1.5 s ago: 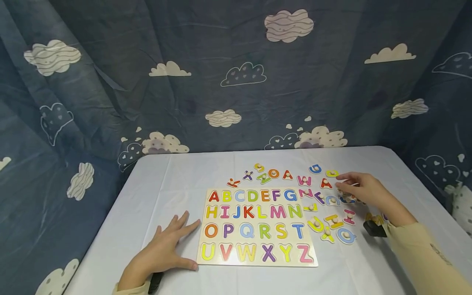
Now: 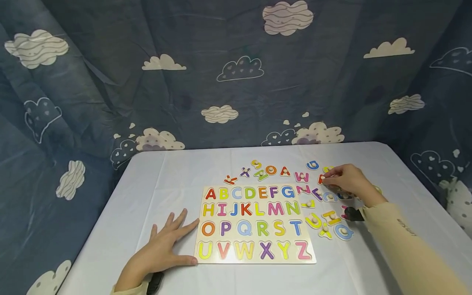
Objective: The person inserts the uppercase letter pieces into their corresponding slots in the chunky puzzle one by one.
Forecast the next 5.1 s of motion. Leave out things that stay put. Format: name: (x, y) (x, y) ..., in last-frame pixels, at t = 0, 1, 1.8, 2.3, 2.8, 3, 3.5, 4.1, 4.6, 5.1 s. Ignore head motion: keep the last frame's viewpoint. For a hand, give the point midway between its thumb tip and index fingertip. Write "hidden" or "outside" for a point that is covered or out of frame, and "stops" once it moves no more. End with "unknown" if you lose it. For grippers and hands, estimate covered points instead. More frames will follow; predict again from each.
red letter A puzzle piece: (322, 179) (322, 178) (300, 176) (278, 178) (258, 182) (249, 184) (228, 189) (209, 194) stops
right hand: (329, 179) (330, 179) (308, 175) (285, 178) (267, 182) (259, 184) (237, 189) (220, 193) (217, 193) (217, 194)

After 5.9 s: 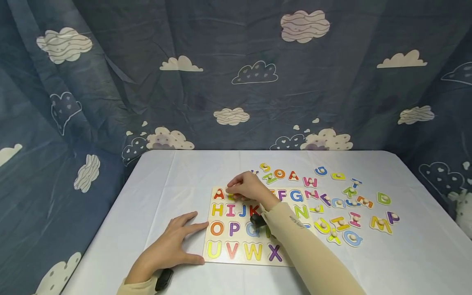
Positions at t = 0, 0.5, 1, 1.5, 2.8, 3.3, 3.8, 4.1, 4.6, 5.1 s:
right hand: (234, 189) (249, 182) (269, 176) (290, 174) (340, 172) (347, 176) (344, 176) stops

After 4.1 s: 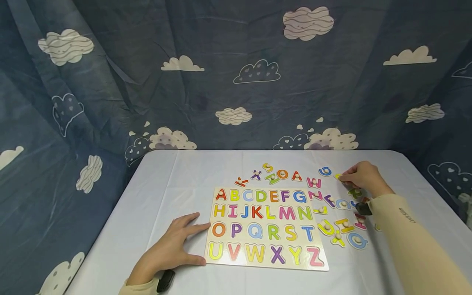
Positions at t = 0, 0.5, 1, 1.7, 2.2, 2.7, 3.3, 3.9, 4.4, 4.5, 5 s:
yellow letter B puzzle piece: (339, 176) (340, 178) (338, 178) (339, 179) (338, 180) (338, 180) (330, 176) (312, 176) (293, 179) (289, 181) (270, 183)
right hand: (348, 178) (349, 179) (347, 178) (347, 179) (346, 180) (346, 179) (338, 176) (319, 176) (301, 179) (297, 180) (279, 183)

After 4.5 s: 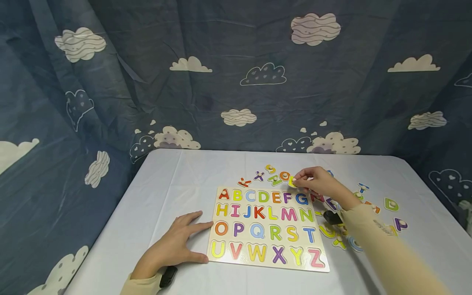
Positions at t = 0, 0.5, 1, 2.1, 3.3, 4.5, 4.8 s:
yellow letter B puzzle piece: (293, 182) (274, 184) (255, 188) (236, 194) stops
right hand: (300, 182) (281, 184) (263, 188) (245, 194) (245, 195) (267, 189) (278, 188)

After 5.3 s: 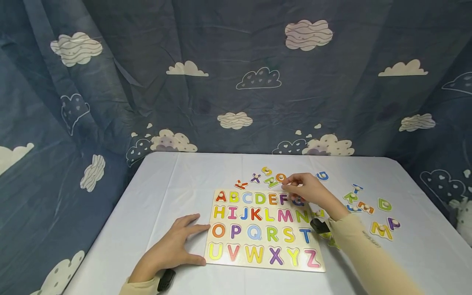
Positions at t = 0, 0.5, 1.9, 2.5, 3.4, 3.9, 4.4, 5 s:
light blue letter C puzzle piece: (338, 208) (338, 208) (338, 208) (336, 206) (336, 201) (336, 199) (325, 192) (302, 187)
right hand: (289, 186) (314, 183) (347, 210) (345, 207) (343, 204) (344, 200) (331, 193) (308, 188)

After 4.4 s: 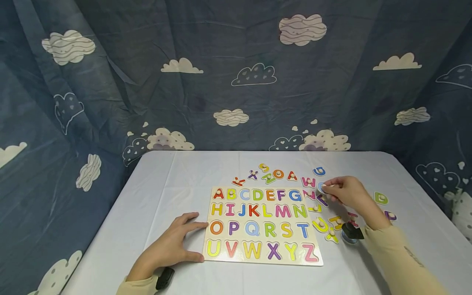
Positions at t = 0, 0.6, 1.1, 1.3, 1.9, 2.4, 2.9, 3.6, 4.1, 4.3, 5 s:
light blue letter C puzzle piece: (322, 187) (299, 183) (274, 186) (264, 188) (245, 193) stops
right hand: (328, 188) (305, 184) (281, 185) (272, 187) (255, 192) (250, 194) (251, 194) (253, 194) (272, 184) (286, 181) (336, 180)

